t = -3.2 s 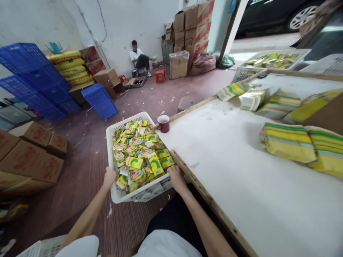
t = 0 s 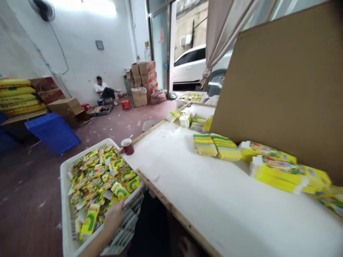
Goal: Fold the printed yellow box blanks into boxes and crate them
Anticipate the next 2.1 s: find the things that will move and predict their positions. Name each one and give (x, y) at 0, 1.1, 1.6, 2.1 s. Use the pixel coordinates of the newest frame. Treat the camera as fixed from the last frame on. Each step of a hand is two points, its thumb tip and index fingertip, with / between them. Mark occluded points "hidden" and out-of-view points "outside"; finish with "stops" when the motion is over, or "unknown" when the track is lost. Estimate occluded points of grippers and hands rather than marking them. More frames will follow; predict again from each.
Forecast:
white plastic crate full of yellow boxes: (99, 190) (93, 167) (107, 169) (119, 171)
left hand: (119, 208)/(123, 205) (112, 174)/(111, 176) unknown
right hand: (180, 245)/(177, 241) (185, 244)/(183, 238) (185, 243)/(184, 240) (182, 241)/(182, 238)

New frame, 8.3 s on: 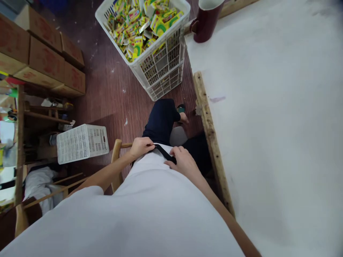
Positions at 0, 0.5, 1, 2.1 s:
left hand: (153, 146)/(151, 149) (156, 143)/(154, 148) (180, 154)/(177, 156) (184, 153)/(179, 154)
right hand: (167, 162)/(170, 156) (172, 163)/(176, 160) (176, 158)/(177, 155) (180, 160)/(180, 159)

